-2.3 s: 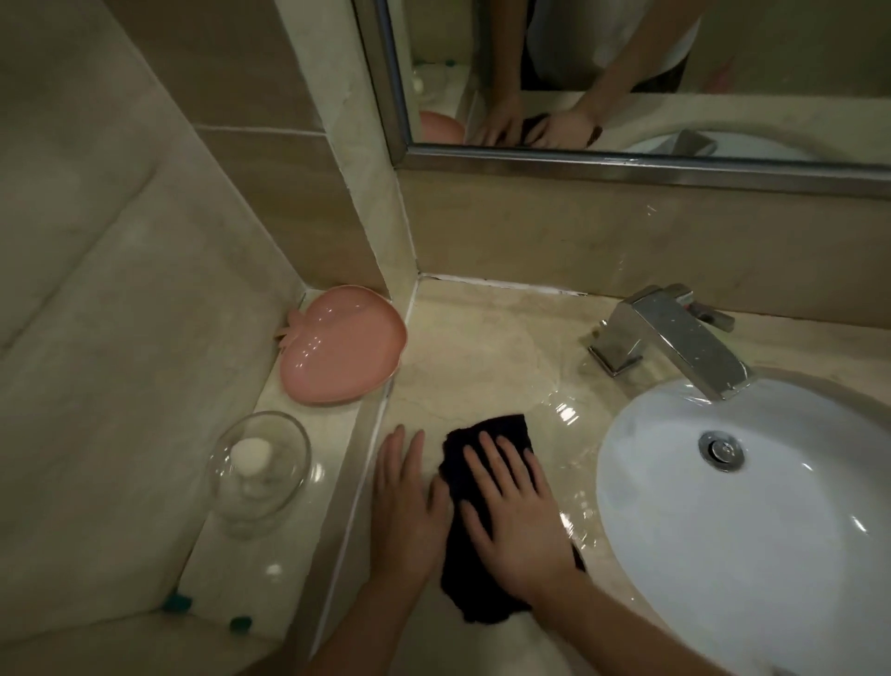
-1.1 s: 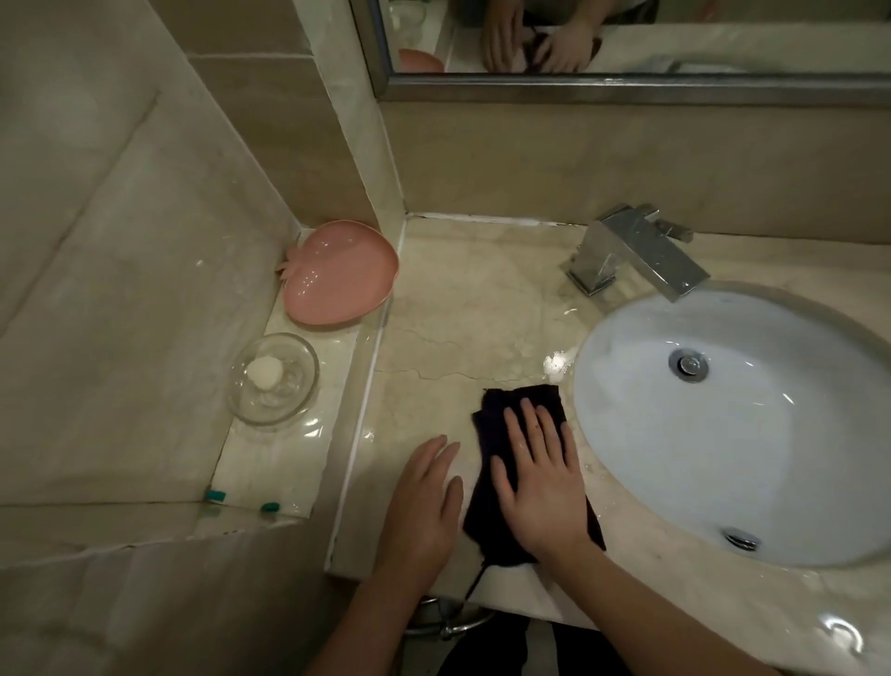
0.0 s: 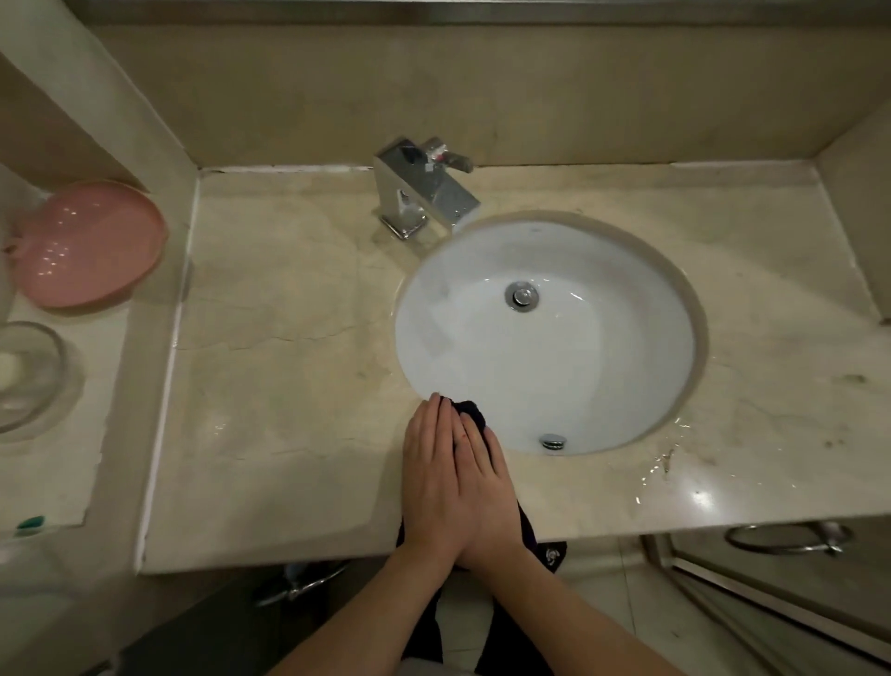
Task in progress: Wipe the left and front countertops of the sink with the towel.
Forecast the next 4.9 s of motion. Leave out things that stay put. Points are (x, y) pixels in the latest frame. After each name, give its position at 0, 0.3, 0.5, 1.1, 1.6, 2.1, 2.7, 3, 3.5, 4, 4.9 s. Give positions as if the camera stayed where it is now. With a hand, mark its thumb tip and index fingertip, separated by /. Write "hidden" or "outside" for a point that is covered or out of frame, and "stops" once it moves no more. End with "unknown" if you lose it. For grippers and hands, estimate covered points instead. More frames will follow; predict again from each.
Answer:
dark navy towel: (476, 481) (538, 486) (602, 489) (671, 473) (677, 494) (850, 464) (886, 435) (863, 434) (683, 417) (680, 384) outside
left hand: (450, 447)/(440, 406) (530, 439)/(506, 407) (579, 447)/(555, 412) (632, 459)/(627, 409) (672, 475)/(666, 461) (838, 472)/(811, 462) (865, 481)/(846, 478) (609, 434)/(602, 414) (599, 434)/(592, 414) (601, 431)/(592, 407) (692, 357)/(692, 350)

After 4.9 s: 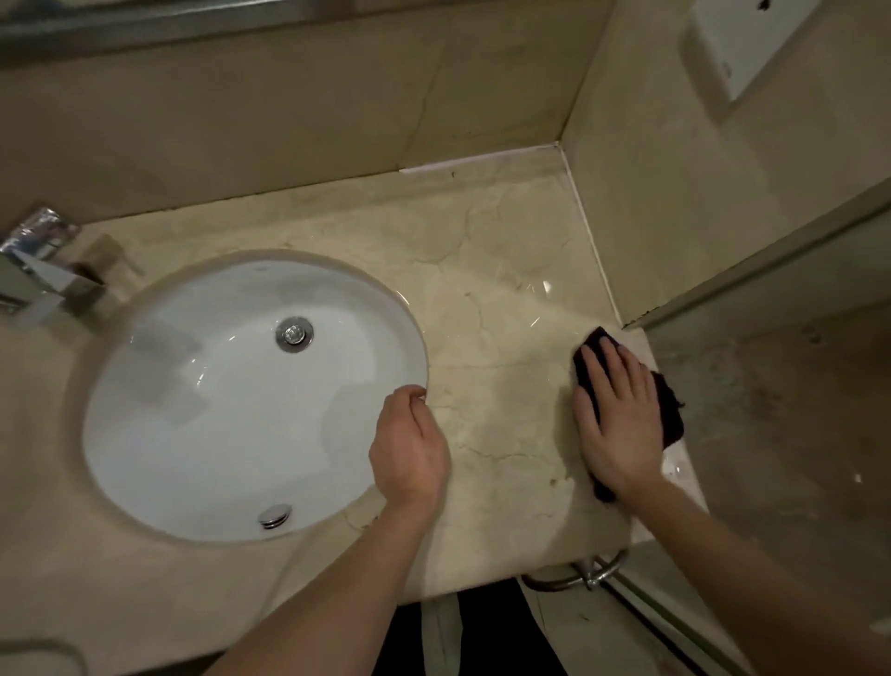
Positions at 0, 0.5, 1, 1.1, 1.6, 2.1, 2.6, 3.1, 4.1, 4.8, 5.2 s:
dark navy towel: (622, 407) (464, 366) (553, 276) (509, 265) (548, 284) (502, 217) (390, 281) (477, 219) (230, 246) (179, 311) (170, 277)
left hand: (405, 406)/(419, 392) (401, 398)/(412, 379) (397, 401)/(405, 385) (399, 399)/(408, 385) (396, 399)/(404, 383) (398, 402)/(407, 381) (401, 402)/(408, 383) (375, 406)/(384, 387) (92, 503)/(51, 471) stops
right hand: (584, 390)/(588, 352) (427, 369)/(419, 330) (518, 251)/(538, 222) (471, 241)/(485, 212) (518, 258)/(537, 230) (472, 190)/(476, 167) (351, 276)/(334, 266) (446, 212)/(474, 171) (194, 250)/(195, 225) (145, 293)/(143, 283) (139, 284)/(129, 260)

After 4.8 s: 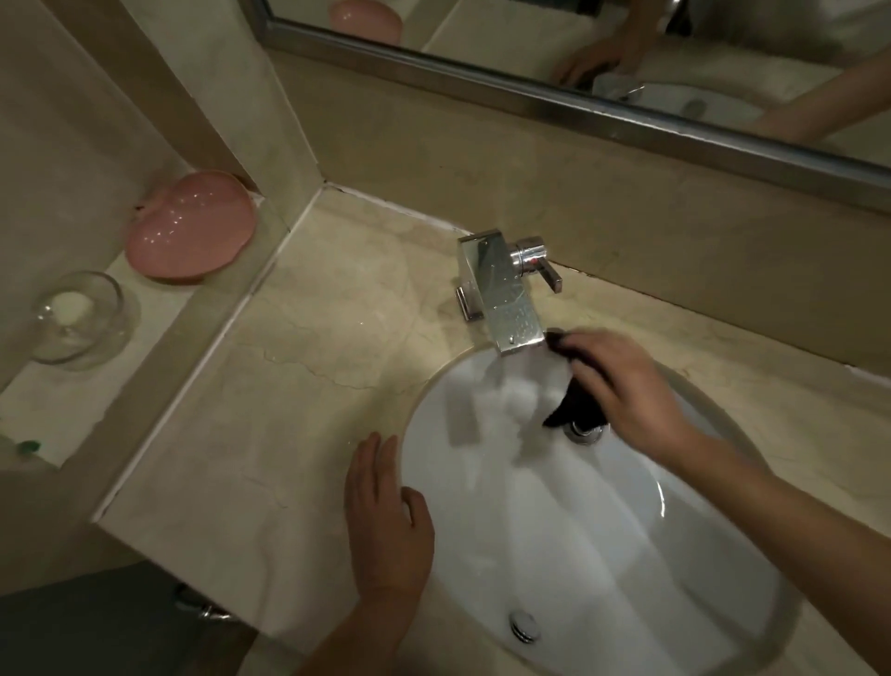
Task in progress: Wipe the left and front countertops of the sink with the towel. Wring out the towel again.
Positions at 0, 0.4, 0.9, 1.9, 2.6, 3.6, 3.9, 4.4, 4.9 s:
dark navy towel: (585, 390) (563, 337) (409, 409) (496, 471) outside (628, 672) outside outside outside
left hand: (398, 493)/(387, 441) (399, 492)/(390, 439) (379, 483)/(371, 438) (303, 473)/(294, 433) (641, 563)/(619, 644) outside outside outside outside
right hand: (573, 360)/(560, 341) (535, 328)/(535, 301) (396, 384)/(405, 365) (482, 447)/(523, 408) (647, 612)/(611, 574) outside outside outside outside

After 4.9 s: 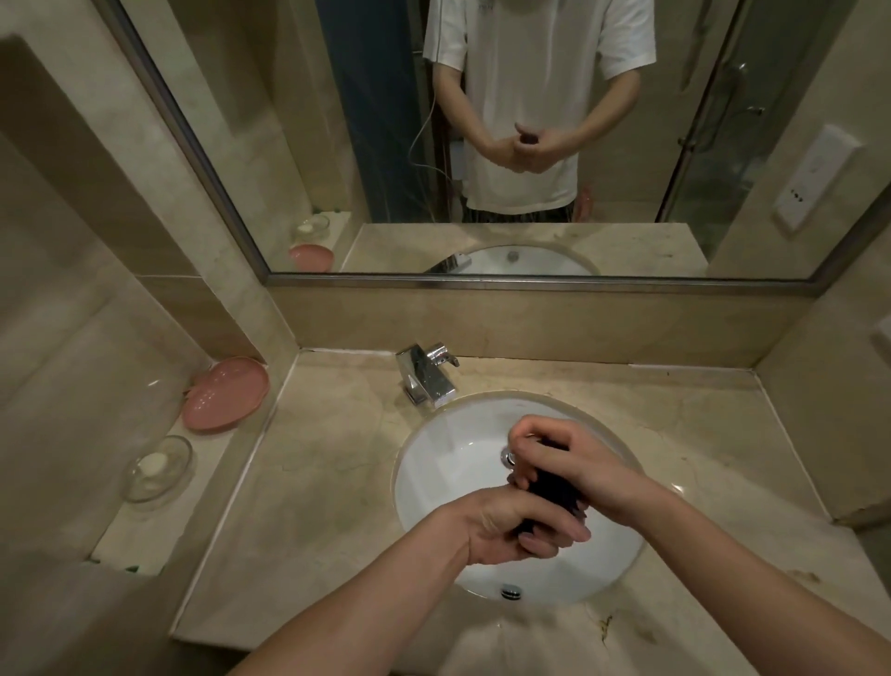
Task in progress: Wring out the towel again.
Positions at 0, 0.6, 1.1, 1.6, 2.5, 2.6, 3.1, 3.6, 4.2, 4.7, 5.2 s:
dark navy towel: (548, 488) (530, 458) (526, 451) (538, 460) (540, 452) (535, 450) (568, 464) (538, 455) (520, 456) (547, 410) (548, 463)
left hand: (582, 536)/(577, 510) (551, 503)/(549, 478) (528, 423)/(542, 422) (517, 463)/(546, 447) (571, 474)/(569, 471) (567, 487)/(558, 474) (600, 490)/(636, 478) (560, 494)/(561, 475) (549, 496)/(548, 483) (586, 439)/(590, 442) (591, 508)/(566, 491)
right hand: (509, 442)/(516, 458) (515, 411)/(502, 409) (513, 416)/(496, 409) (520, 440)/(523, 432) (515, 380)/(495, 387) (523, 382)/(498, 399) (527, 430)/(527, 422) (513, 430)/(501, 414) (499, 416)/(493, 421) (512, 393)/(482, 367) (511, 436)/(487, 418)

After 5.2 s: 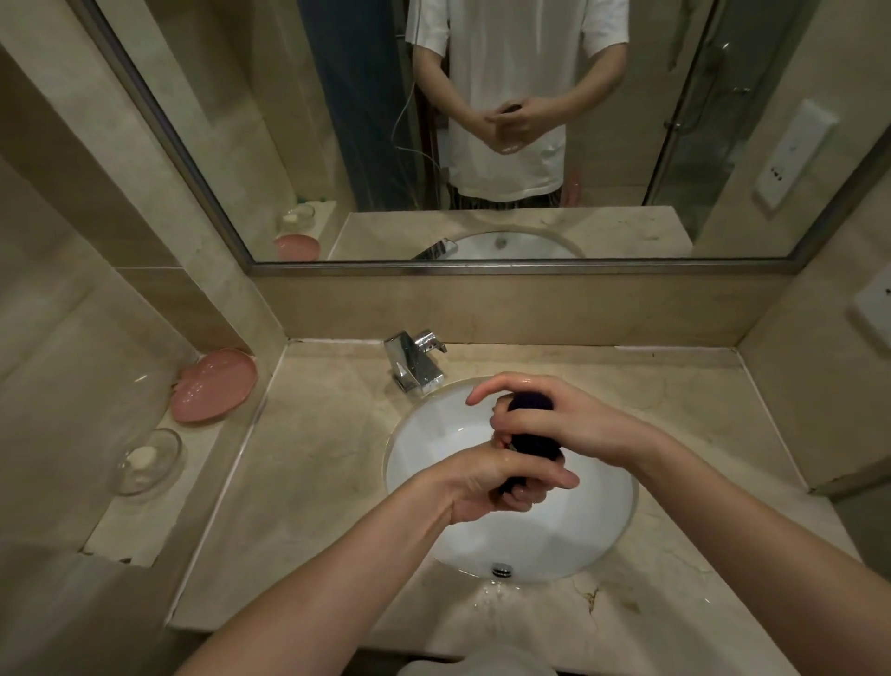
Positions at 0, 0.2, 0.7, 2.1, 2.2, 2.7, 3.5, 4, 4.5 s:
dark navy towel: (529, 440) (524, 425) (512, 438) (517, 428) (516, 437) (506, 464) (483, 478) (404, 502) (303, 510)
left hand: (572, 482)/(547, 467) (548, 465)/(536, 457) (509, 468)/(515, 477) (504, 415)/(519, 422) (488, 436)/(503, 454) (480, 443)/(488, 476) (481, 461)/(478, 461) (359, 480)/(370, 496) (300, 499)/(314, 484)
right hand: (493, 415)/(470, 399) (499, 409)/(481, 390) (509, 427)/(503, 413) (496, 403)/(484, 384) (499, 413)/(490, 391) (513, 448)/(510, 430) (498, 469)/(490, 467) (421, 478)/(409, 476) (288, 466)/(310, 471)

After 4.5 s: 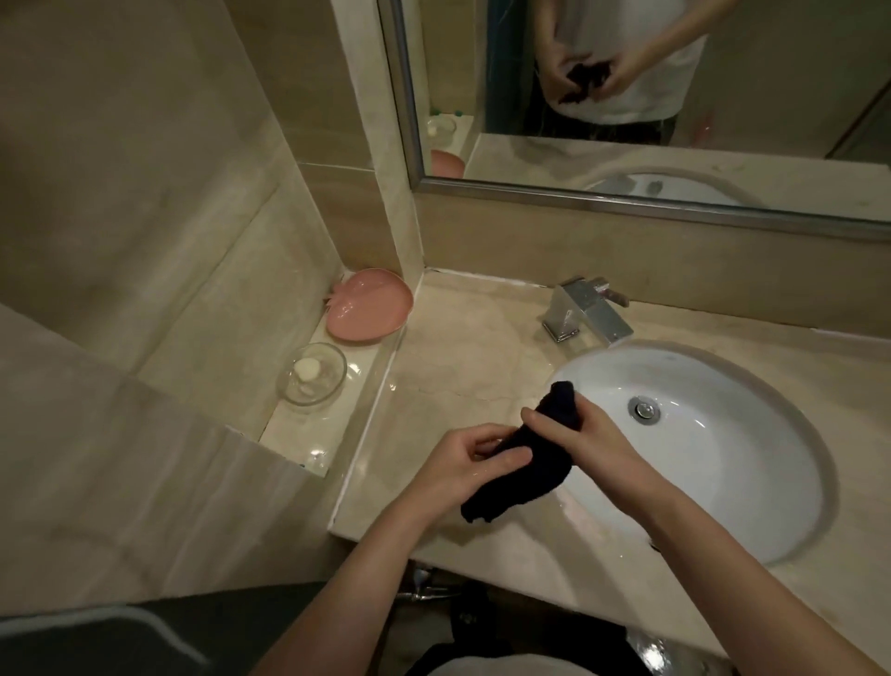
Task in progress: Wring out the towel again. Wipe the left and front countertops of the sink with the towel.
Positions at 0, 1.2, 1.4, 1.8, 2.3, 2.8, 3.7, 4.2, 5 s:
dark navy towel: (529, 460) (477, 502) (469, 477) (470, 443) (487, 353) (491, 439) (499, 328) (482, 427) (437, 438)
left hand: (531, 449)/(529, 432) (451, 441)/(454, 456) (454, 413)/(457, 415) (432, 443)/(433, 418) (405, 433)/(405, 409) (410, 426)/(409, 409) (405, 411)/(397, 395) (408, 412)/(399, 398) (392, 426)/(385, 405)
right hand: (522, 411)/(531, 418) (522, 494)/(506, 496) (509, 441)/(502, 437) (456, 471)/(441, 438) (452, 349)/(456, 323) (447, 453)/(440, 417) (473, 306)/(487, 290) (443, 418)/(459, 390) (390, 444)/(396, 408)

